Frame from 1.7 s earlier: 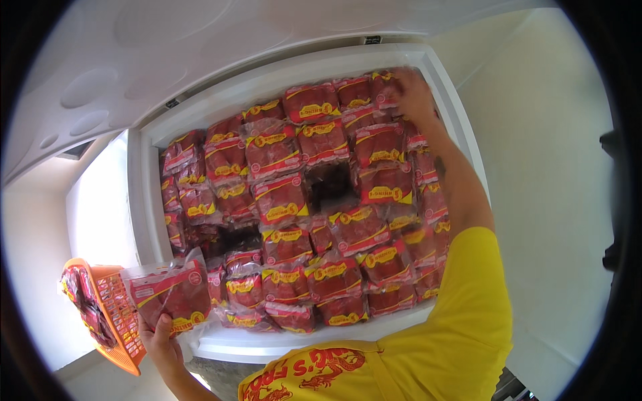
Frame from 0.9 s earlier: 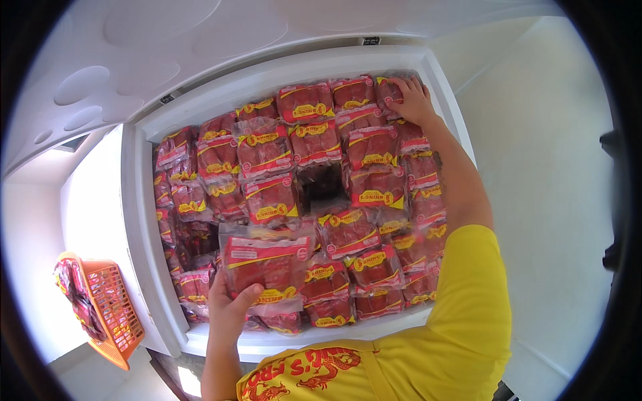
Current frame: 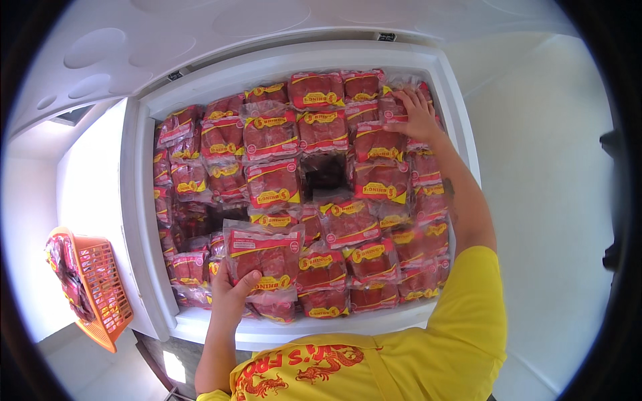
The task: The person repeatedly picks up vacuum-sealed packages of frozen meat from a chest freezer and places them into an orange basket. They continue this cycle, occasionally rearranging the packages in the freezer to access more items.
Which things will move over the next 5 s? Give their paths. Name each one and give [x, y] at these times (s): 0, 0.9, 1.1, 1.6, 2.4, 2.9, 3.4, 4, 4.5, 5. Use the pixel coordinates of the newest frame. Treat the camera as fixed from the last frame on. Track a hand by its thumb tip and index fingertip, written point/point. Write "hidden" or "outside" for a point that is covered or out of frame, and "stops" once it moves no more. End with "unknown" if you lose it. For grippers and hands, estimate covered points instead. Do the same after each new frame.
red vacuum-sealed meat package: [264, 261] [176, 291] [238, 250] [280, 234] [204, 302] stops
red vacuum-sealed meat package: hidden hidden hidden hidden hidden [81, 268] [94, 241] [78, 286] [195, 293] [193, 294]
red vacuum-sealed meat package: hidden hidden hidden hidden hidden hidden hidden [71, 303] [61, 293] [74, 339]
left hand: [258, 272]/[247, 253] [181, 278]/[180, 267] [237, 245]/[237, 233] [288, 243]/[274, 227] [129, 348]/[122, 338] [79, 313]/[76, 304] [85, 291]/[66, 276] [78, 289]/[65, 277] [61, 302]/[55, 296] [76, 354]/[67, 347]
right hand: [390, 124]/[395, 93] [365, 163]/[366, 151] [340, 204]/[337, 192] [302, 238]/[291, 213] [273, 222]/[275, 197] [122, 276]/[117, 272] [83, 236]/[94, 228] [74, 280]/[69, 254] [194, 296]/[201, 278] [197, 302]/[204, 285]

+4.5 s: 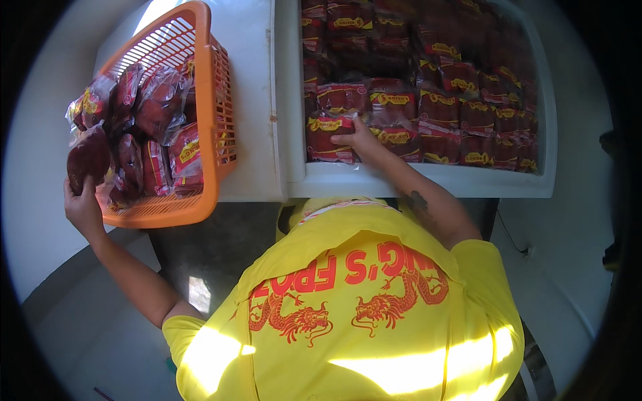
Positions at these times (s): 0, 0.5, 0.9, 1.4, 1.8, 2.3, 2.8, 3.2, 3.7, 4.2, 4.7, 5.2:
red vacuum-sealed meat package: [330, 137] [324, 140] [319, 140] [328, 141] [336, 141] [347, 142] [336, 139] stops
red vacuum-sealed meat package: [89, 158] [106, 206] [205, 176] [345, 171] [388, 129] [402, 58] [418, 67] [458, 113] [431, 39] [397, 74] [439, 124] [510, 134]
left hand: [86, 173]/[77, 168] [101, 242]/[81, 232] [190, 233]/[156, 200] [307, 196]/[310, 163] [357, 132]/[375, 119] [339, 136]/[335, 107] [349, 148]/[345, 120] [348, 141]/[337, 114] [349, 142]/[342, 117] [355, 131]/[350, 110] [367, 133]/[369, 111] [372, 153]/[371, 131]
right hand: [332, 139]/[339, 120] [328, 149]/[339, 130] [321, 151]/[309, 126] [341, 125]/[333, 110] [396, 115]/[390, 90] [415, 63]/[429, 44] [427, 73]/[443, 62] [464, 118]/[477, 110] [439, 41]/[453, 36] [400, 82]/[408, 65] [438, 132]/[450, 111] [515, 143]/[530, 133]

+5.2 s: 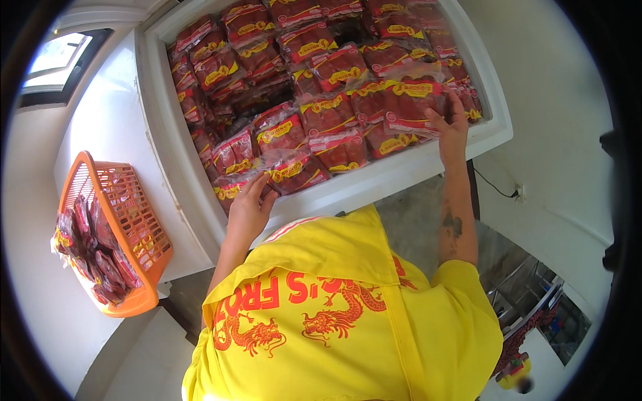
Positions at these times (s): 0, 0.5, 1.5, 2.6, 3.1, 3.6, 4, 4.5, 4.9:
red vacuum-sealed meat package: [414, 102] [392, 123] [384, 128] [358, 123] hidden hidden hidden hidden hidden
left hand: [274, 196]/[266, 175] [279, 208]/[270, 188] [292, 208]/[279, 187] [201, 220]/[181, 202] [202, 218]/[182, 199] [203, 221]/[184, 205] [201, 229]/[182, 214] [205, 233]/[186, 220] [207, 239]/[185, 224]
right hand: [429, 107]/[445, 85] [410, 125]/[415, 97] [376, 151]/[376, 110] [287, 145]/[283, 138] [295, 109]/[289, 104] [283, 122]/[280, 112] [262, 124]/[271, 112] [277, 139]/[286, 135] [270, 131]/[275, 126]

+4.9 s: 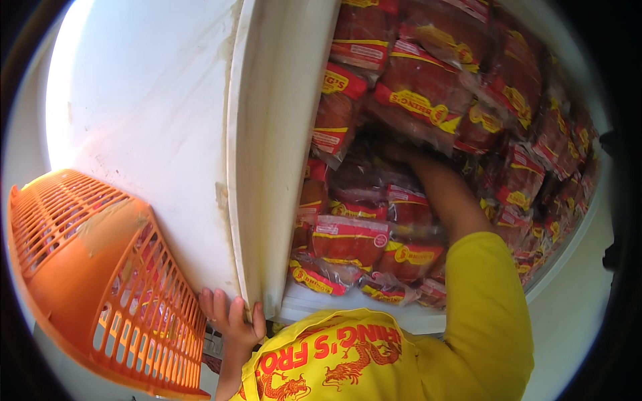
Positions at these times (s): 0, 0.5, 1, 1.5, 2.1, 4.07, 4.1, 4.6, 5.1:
red vacuum-sealed meat package: hidden hidden hidden hidden hidden [472, 186] [444, 220] [283, 200] [150, 189]
left hand: [253, 305]/[236, 297] [253, 318]/[234, 312] [250, 320]/[232, 313] [252, 317]/[233, 311] [256, 299]/[240, 287] [265, 311]/[246, 298] [278, 322]/[257, 301] [271, 251]/[218, 203] [113, 240]/[112, 177]
right hand: [367, 145]/[371, 135] [363, 151]/[369, 143] [361, 155]/[367, 147] [357, 146]/[363, 138] [403, 162]/[404, 147] [451, 223]/[479, 164] [429, 251]/[458, 196] [396, 184]/[390, 164] [366, 145]/[364, 142]

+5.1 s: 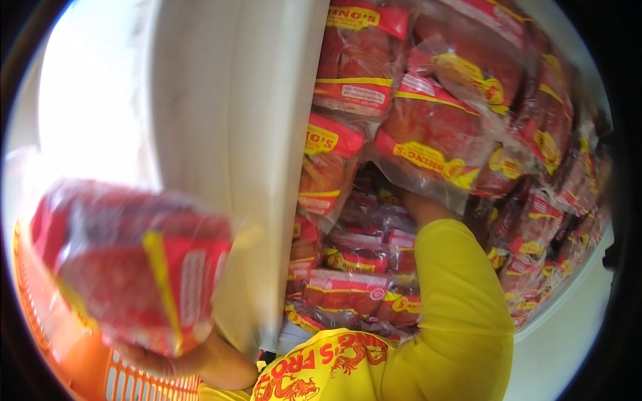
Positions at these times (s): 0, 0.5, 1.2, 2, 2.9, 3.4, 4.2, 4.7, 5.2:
red vacuum-sealed meat package: [132, 263] [93, 305] [87, 301] [99, 302] [159, 294] [171, 305] [429, 324] [426, 247] [428, 241]
red vacuum-sealed meat package: hidden hidden hidden hidden hidden [400, 183] [422, 190] [437, 195] [598, 288]
left hand: [107, 318]/[96, 250] [113, 299]/[102, 236] [123, 287]/[108, 230] [120, 281]/[100, 224] [118, 296]/[86, 236] [116, 317]/[71, 232] [393, 336]/[407, 301] [421, 248]/[423, 221] [421, 249]/[417, 231]
right hand: [374, 165]/[373, 161] [367, 168]/[368, 163] [366, 168]/[367, 162] [367, 166]/[368, 158] [401, 184]/[393, 166] [411, 188]/[406, 168] [411, 196]/[406, 175] [434, 199]/[426, 184] [562, 241]/[590, 239]

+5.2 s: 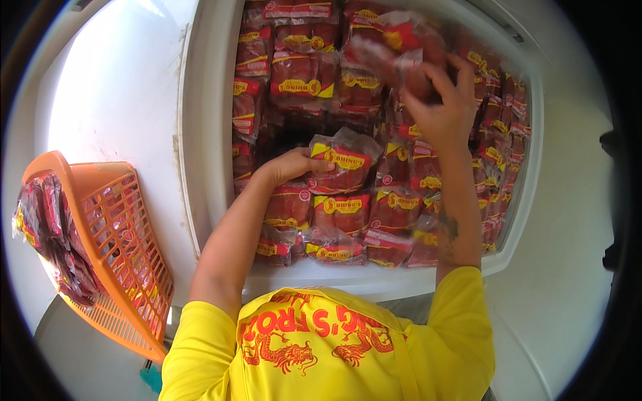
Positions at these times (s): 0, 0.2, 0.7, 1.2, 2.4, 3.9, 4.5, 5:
red vacuum-sealed meat package: [341, 163] [343, 163] [337, 155] [321, 128] [312, 135] [352, 176] [350, 183] [344, 182]
red vacuum-sealed meat package: [396, 52] [425, 22] [418, 46] stops
left hand: [334, 165]/[333, 162] [334, 169]/[332, 165] [326, 150]/[333, 150] [300, 114]/[310, 115] [308, 133]/[305, 126] [349, 191]/[350, 161] [358, 198]/[338, 151] [357, 152]/[347, 134]
right hand: [411, 89]/[418, 66] [415, 44]/[416, 23] [375, 115]/[370, 98] [335, 181]/[327, 160] [328, 187]/[320, 150] [339, 220]/[345, 187] [353, 189]/[363, 164] [362, 174]/[364, 143]

